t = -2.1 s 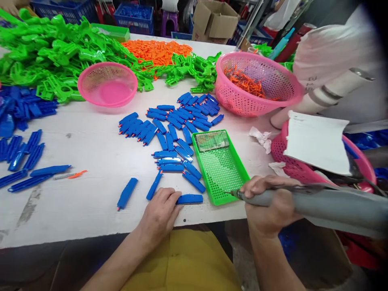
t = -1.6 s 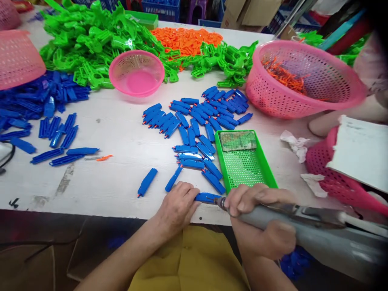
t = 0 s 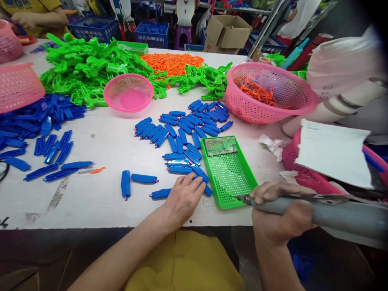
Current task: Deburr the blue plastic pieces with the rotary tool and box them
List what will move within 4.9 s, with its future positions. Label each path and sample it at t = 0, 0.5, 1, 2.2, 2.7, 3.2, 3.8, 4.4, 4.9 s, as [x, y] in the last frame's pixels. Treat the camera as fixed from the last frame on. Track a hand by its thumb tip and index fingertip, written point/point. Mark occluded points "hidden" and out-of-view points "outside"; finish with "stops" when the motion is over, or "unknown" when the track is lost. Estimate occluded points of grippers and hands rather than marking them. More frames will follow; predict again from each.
gray rotary tool: [318, 213] [328, 203] [322, 202] [268, 204] [259, 212] [300, 191] [296, 189] [269, 207] [240, 197]
blue plastic piece: [203, 187] [203, 201] [199, 200] [198, 202] [197, 200] [196, 197] [196, 196] [196, 199] [192, 199]
left hand: [196, 191]/[206, 185] [193, 206]/[203, 197] [187, 203]/[194, 193] [187, 204]/[193, 197] [186, 203]/[193, 197] [187, 202]/[192, 191] [186, 203]/[192, 192] [186, 202]/[190, 196] [187, 202]/[190, 198]
right hand: [301, 202]/[282, 192] [287, 189]/[277, 184] [278, 187]/[272, 187] [243, 196]/[234, 188] [227, 203]/[224, 197] [288, 183]/[268, 179] [260, 176]/[258, 176] [262, 202]/[243, 188] [218, 192]/[211, 184]

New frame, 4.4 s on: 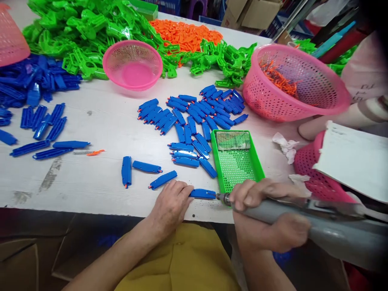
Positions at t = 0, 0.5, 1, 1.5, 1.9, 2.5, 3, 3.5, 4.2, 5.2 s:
gray rotary tool: [312, 224] [276, 208] [276, 217] [337, 225] [357, 218] [361, 207] [364, 212] [324, 227] [285, 211] [335, 195]
blue plastic piece: [163, 179] [163, 179] [163, 179] [157, 174] [155, 171] stops
blue plastic piece: [202, 194] [196, 193] [195, 194] [160, 186] [153, 183] [138, 180] stops
blue plastic piece: [186, 162] [186, 162] [186, 162] [186, 162] [187, 162] [191, 177] [200, 194] [198, 194] stops
blue plastic piece: [184, 154] [184, 154] [184, 154] [184, 154] [189, 152] [193, 162] [192, 169] stops
left hand: [190, 196]/[195, 190] [191, 195]/[194, 192] [192, 195]/[193, 194] [151, 188]/[155, 183] [185, 164]/[190, 156] [189, 178]/[192, 173] [191, 199]/[202, 187] [187, 196]/[193, 187] [186, 196]/[193, 189] [182, 198]/[186, 186]
right hand: [301, 217]/[273, 195] [243, 197]/[233, 186] [222, 201]/[220, 193] [366, 230]/[315, 202] [335, 205]/[307, 189] [312, 190]/[296, 180] [309, 190]/[297, 184] [293, 219]/[271, 199] [248, 201]/[239, 193] [297, 179]/[285, 175]

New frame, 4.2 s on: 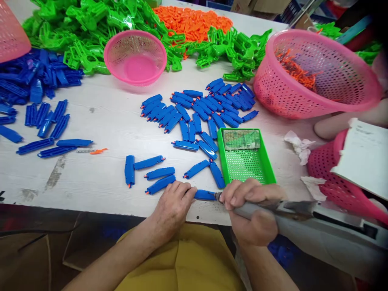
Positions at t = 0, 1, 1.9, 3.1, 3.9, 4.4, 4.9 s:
gray rotary tool: [306, 228] [364, 209] [328, 238] [283, 231] [386, 214] [375, 209] outside
blue plastic piece: [203, 195] [200, 195] [203, 195] [199, 195] [172, 189] [156, 185] [156, 185]
blue plastic piece: [196, 169] [196, 169] [196, 169] [196, 169] [197, 166] [206, 190] [208, 194]
left hand: [190, 197]/[198, 190] [186, 199]/[190, 187] [191, 196]/[194, 191] [192, 197]/[194, 193] [191, 173]/[193, 166] [192, 188]/[202, 183] [193, 194]/[197, 183]
right hand: [260, 212]/[250, 201] [317, 187]/[301, 182] [329, 236]/[286, 205] [227, 210]/[222, 201] [329, 190]/[307, 182] [327, 187]/[308, 179] [340, 191]/[317, 183]

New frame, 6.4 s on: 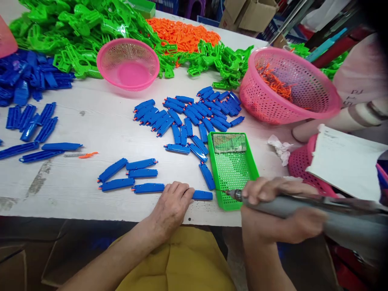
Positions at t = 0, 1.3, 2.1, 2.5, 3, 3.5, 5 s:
gray rotary tool: [315, 214] [326, 193] [280, 215] [270, 205] [293, 215] [345, 208] [335, 196]
blue plastic piece: [199, 196] [199, 195] [195, 196] [195, 196] [196, 195] [151, 176] [151, 176]
blue plastic piece: [207, 176] [207, 176] [207, 176] [207, 176] [207, 176] [208, 178] [198, 191]
left hand: [191, 197]/[195, 192] [187, 197]/[192, 190] [189, 197]/[190, 194] [189, 197]/[191, 195] [181, 193]/[183, 194] [192, 179]/[204, 172] [191, 195]/[195, 187]
right hand: [310, 206]/[280, 190] [286, 177]/[276, 176] [245, 202]/[233, 190] [233, 196]/[226, 188] [260, 204]/[243, 191] [324, 194]/[293, 184] [295, 181]/[281, 175]

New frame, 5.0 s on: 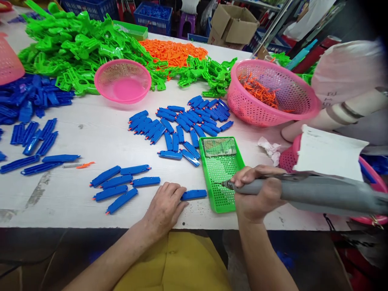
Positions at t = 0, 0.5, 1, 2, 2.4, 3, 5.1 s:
gray rotary tool: [306, 191] [277, 202] [266, 190] [288, 191] [292, 179] [292, 183] [270, 197]
blue plastic piece: [146, 182] [146, 182] [146, 182] [146, 182] [146, 182] [146, 182] [140, 171]
blue plastic piece: [193, 195] [194, 195] [194, 195] [193, 194] [193, 191] [192, 192] [137, 181]
left hand: [185, 199]/[189, 191] [185, 198]/[187, 195] [186, 198]/[186, 196] [185, 197]/[187, 193] [183, 195]/[187, 190] [184, 195]/[186, 187] [136, 184]/[136, 172]
right hand: [272, 178]/[262, 174] [252, 194]/[237, 184] [239, 183]/[232, 178] [290, 185]/[267, 175] [266, 171]/[255, 167] [267, 171]/[256, 169] [295, 201]/[266, 184]

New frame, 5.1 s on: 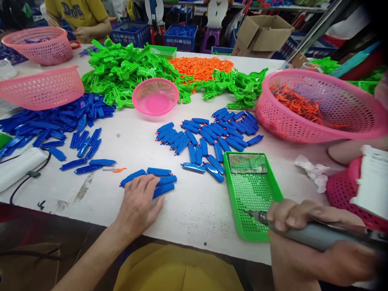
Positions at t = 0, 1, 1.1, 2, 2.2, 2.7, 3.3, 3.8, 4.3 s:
gray rotary tool: [324, 238] outside outside outside outside [360, 282] [337, 259] [331, 258] [322, 260]
blue plastic piece: [193, 167] [225, 224] [225, 225] [217, 215] stops
blue plastic piece: [199, 154] [217, 198] [217, 198] [220, 192] stops
blue plastic piece: [204, 146] [228, 199] stops
left hand: [161, 193]/[162, 181] [216, 231]/[232, 211] [214, 226]/[228, 210] [208, 215]/[215, 212] [207, 220]/[214, 210] [209, 220]/[211, 214] stops
right hand: [366, 251]/[316, 219] [326, 211]/[312, 204] [320, 209]/[311, 203] [373, 245]/[339, 225] [380, 266]/[338, 237] [310, 254]/[288, 234] [295, 236]/[275, 222] [284, 234]/[272, 221] [269, 236]/[258, 224]

